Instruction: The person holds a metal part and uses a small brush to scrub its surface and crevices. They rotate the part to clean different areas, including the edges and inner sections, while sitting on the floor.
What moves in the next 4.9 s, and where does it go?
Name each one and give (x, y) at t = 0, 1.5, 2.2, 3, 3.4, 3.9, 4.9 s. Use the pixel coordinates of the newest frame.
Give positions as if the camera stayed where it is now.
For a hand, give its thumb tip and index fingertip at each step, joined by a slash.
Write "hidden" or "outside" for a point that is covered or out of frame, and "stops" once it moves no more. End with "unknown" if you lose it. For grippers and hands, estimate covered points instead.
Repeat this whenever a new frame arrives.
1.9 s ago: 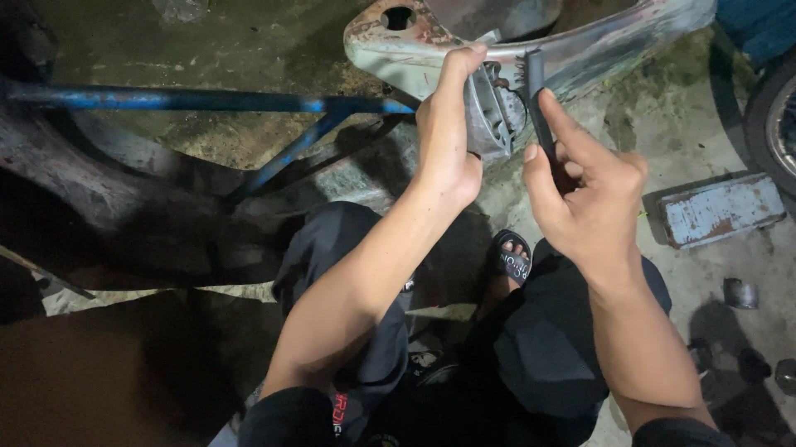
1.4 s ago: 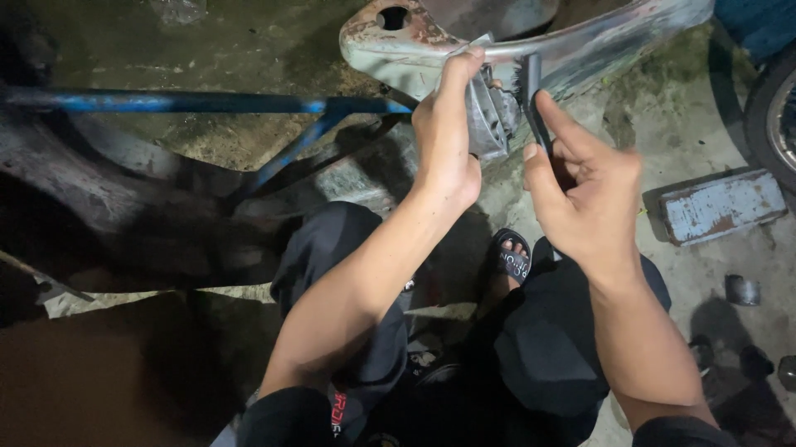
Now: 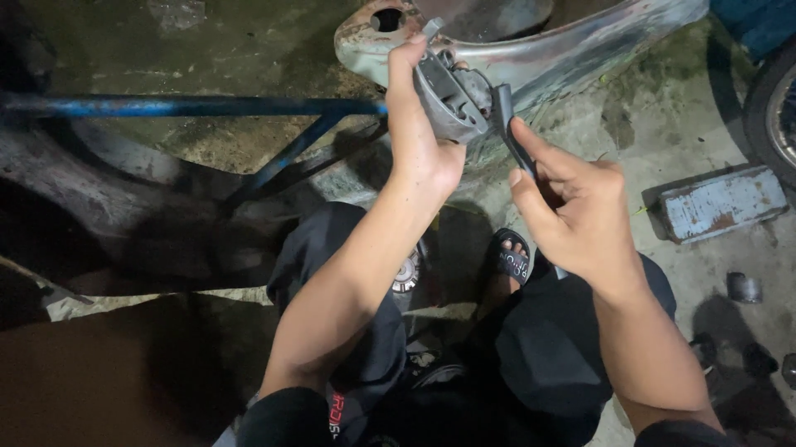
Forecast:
silver metal gear selector housing: (450, 94) (462, 95) (493, 113) (447, 88) (487, 108) (485, 109) (502, 129)
small dark gray brush: (512, 137) (516, 137) (544, 108) (512, 120) (532, 106) (552, 105) (549, 139)
left hand: (423, 46)/(434, 55) (444, 48)/(461, 60) (501, 56)/(506, 72) (413, 43)/(448, 43) (474, 51)/(480, 74) (470, 46)/(512, 67) (487, 53)/(531, 82)
right hand: (517, 172)/(519, 123) (522, 172)/(523, 124) (551, 138)/(556, 90) (521, 151)/(519, 106) (528, 139)/(539, 87) (565, 120)/(554, 135) (565, 139)/(557, 152)

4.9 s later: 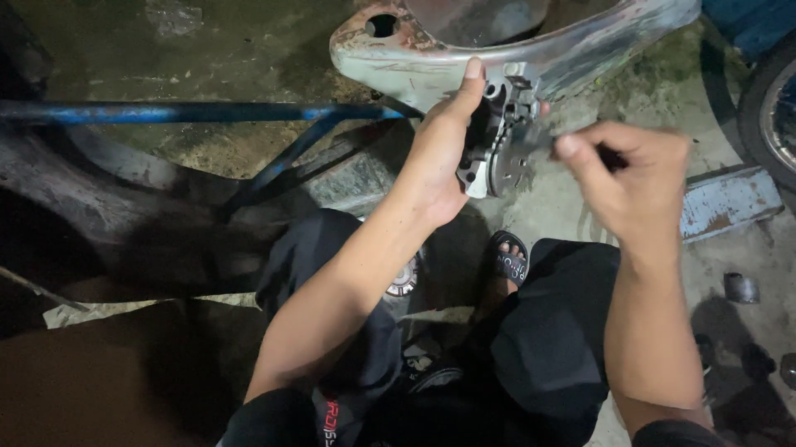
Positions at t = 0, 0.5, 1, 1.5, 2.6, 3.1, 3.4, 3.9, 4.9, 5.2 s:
silver metal gear selector housing: (496, 134) (491, 135) (488, 133) (496, 133) (482, 111) (490, 118) (476, 111) (506, 126) (484, 118) (469, 109)
small dark gray brush: (542, 144) (516, 178) (535, 136) (544, 143) (498, 194) (540, 152) (513, 177) (546, 148) (525, 174) (593, 163)
left hand: (480, 60)/(524, 88) (474, 66)/(522, 95) (483, 71)/(500, 78) (513, 81)/(520, 82) (503, 80)/(496, 46) (508, 85)/(495, 53) (498, 76)/(484, 44) (535, 103)/(529, 54) (508, 79)/(506, 42) (486, 73)/(484, 52)
right hand: (558, 144)/(551, 157) (536, 160)/(538, 184) (548, 135)/(543, 174) (563, 136)/(550, 176) (524, 190)/(533, 207) (556, 148)/(555, 183) (531, 171)/(554, 207) (563, 144)/(558, 189) (536, 164)/(569, 228) (600, 165)/(584, 213)

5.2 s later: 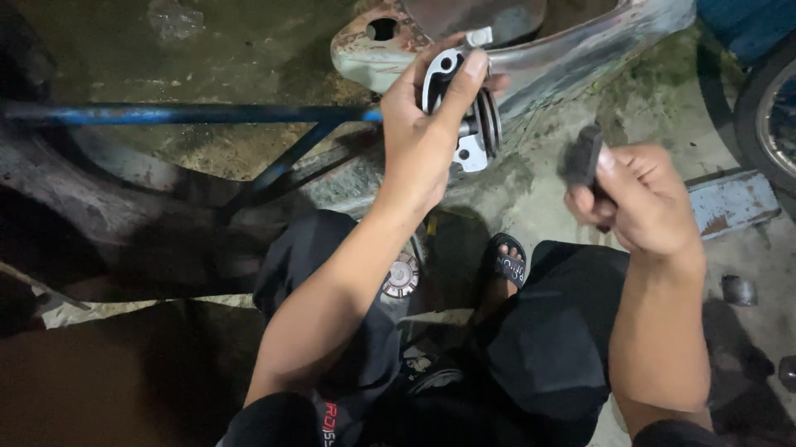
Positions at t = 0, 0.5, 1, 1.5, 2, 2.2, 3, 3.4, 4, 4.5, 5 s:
silver metal gear selector housing: (464, 107) (473, 128) (492, 139) (480, 136) (482, 137) (487, 145) (459, 113) (472, 123) (470, 127) (469, 124) (474, 129)
small dark gray brush: (586, 161) (509, 175) (539, 149) (526, 169) (543, 127) (580, 120) (507, 165) (525, 167) (532, 164) (532, 173) (531, 165)
left hand: (479, 72)/(478, 51) (495, 81)/(488, 101) (514, 95)/(511, 102) (505, 90)/(504, 74) (514, 93)/(510, 96) (516, 97)/(515, 103) (478, 77)/(468, 50) (493, 89)/(485, 50) (493, 89)/(499, 41) (490, 87)/(500, 42) (490, 96)/(500, 42)
right hand: (593, 162)/(577, 210) (522, 170)/(530, 189) (548, 145)/(564, 144) (538, 160)/(545, 168) (559, 124)/(565, 131) (591, 113)/(599, 155) (526, 159)/(543, 186) (540, 163)/(557, 203) (547, 161)/(547, 198) (543, 166)/(542, 195) (546, 161)/(539, 187)

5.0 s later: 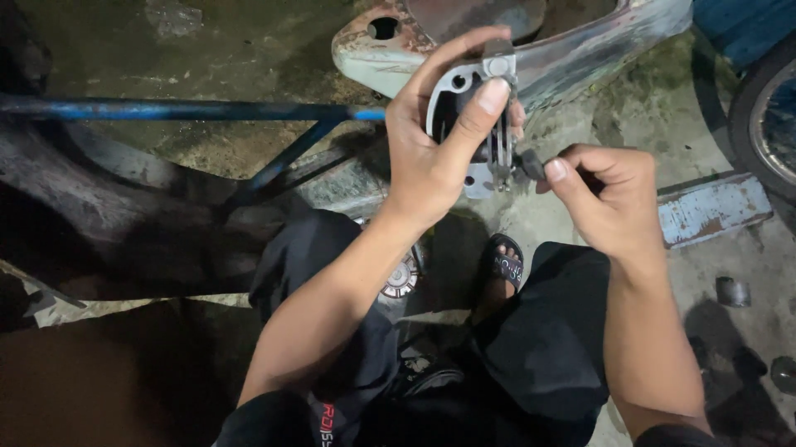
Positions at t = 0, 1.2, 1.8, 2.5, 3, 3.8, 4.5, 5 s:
silver metal gear selector housing: (479, 127) (495, 138) (493, 134) (488, 135) (487, 130) (488, 135) (482, 137) (477, 134)
small dark gray brush: (532, 165) (541, 149) (536, 177) (540, 151) (530, 171) (534, 168) (536, 152) (529, 152)
left hand: (496, 93)/(506, 40) (517, 91)/(536, 98) (513, 91)/(531, 92) (508, 90)/(521, 94) (508, 85)/(525, 86) (534, 98)/(521, 101) (523, 94)/(522, 72) (518, 91)/(514, 76)
right hand: (547, 161)/(540, 187) (554, 150)/(552, 164) (549, 164)/(545, 182) (551, 154)/(544, 185) (547, 163)/(548, 195) (552, 161)/(555, 206) (551, 150)/(556, 193) (545, 155)/(557, 198)

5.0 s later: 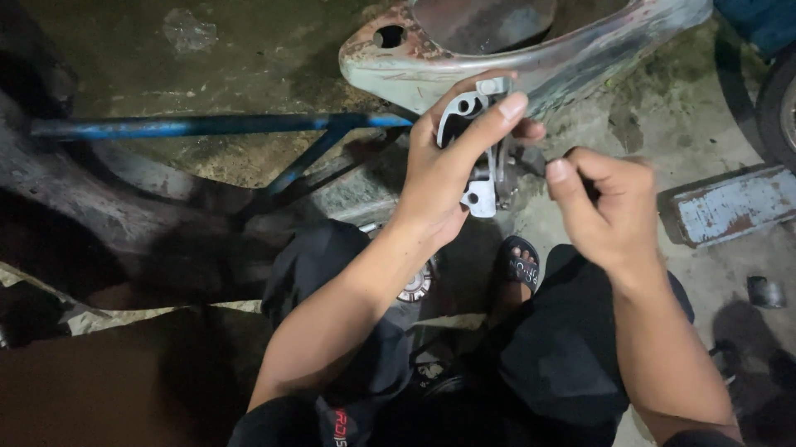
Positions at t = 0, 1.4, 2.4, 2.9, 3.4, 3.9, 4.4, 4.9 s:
silver metal gear selector housing: (479, 149) (483, 152) (484, 152) (485, 154) (496, 166) (498, 172) (494, 170) (492, 167)
small dark gray brush: (535, 161) (538, 158) (532, 183) (528, 194) (543, 187) (535, 220) (537, 196) (542, 173)
left hand: (518, 106)/(514, 90) (522, 109)/(522, 93) (516, 104)/(515, 97) (520, 108)/(523, 94) (541, 131)/(543, 109) (552, 141)/(549, 117) (549, 138)/(549, 112) (538, 130)/(542, 110)
right hand: (551, 165)/(566, 208) (554, 161)/(559, 203) (545, 174)/(559, 217) (545, 187)/(547, 219) (553, 185)/(557, 199) (543, 209)/(551, 197) (549, 191)/(555, 192) (550, 169)/(556, 175)

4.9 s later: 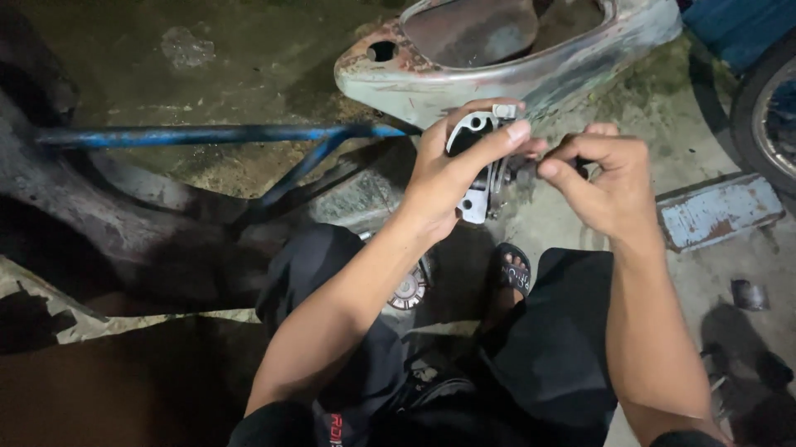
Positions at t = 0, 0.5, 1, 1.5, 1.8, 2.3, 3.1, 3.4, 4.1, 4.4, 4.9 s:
silver metal gear selector housing: (480, 165) (479, 166) (479, 171) (472, 161) (504, 153) (509, 165) (492, 157) (487, 150) (442, 214) (448, 184) (430, 144)
small dark gray brush: (527, 174) (519, 202) (513, 221) (510, 209) (567, 194) (551, 159) (587, 138) (576, 142) (577, 156) (568, 174) (569, 164)
left hand: (520, 129)/(524, 112) (522, 131)/(523, 115) (523, 138)/(521, 130) (514, 123)/(504, 117) (506, 165)/(507, 129) (506, 178)/(508, 177) (467, 177)/(488, 150) (502, 168)/(493, 121) (497, 178)/(476, 181) (490, 137)/(474, 127) (426, 86)/(447, 77)
right hand: (534, 169)/(541, 176) (527, 201)/(534, 199) (521, 212)/(522, 204) (516, 201)/(526, 204) (567, 187)/(567, 193) (538, 175)/(549, 189) (560, 146)/(577, 171) (564, 147)/(554, 163) (603, 165)/(570, 187) (599, 178)/(557, 195) (590, 166)/(594, 219)

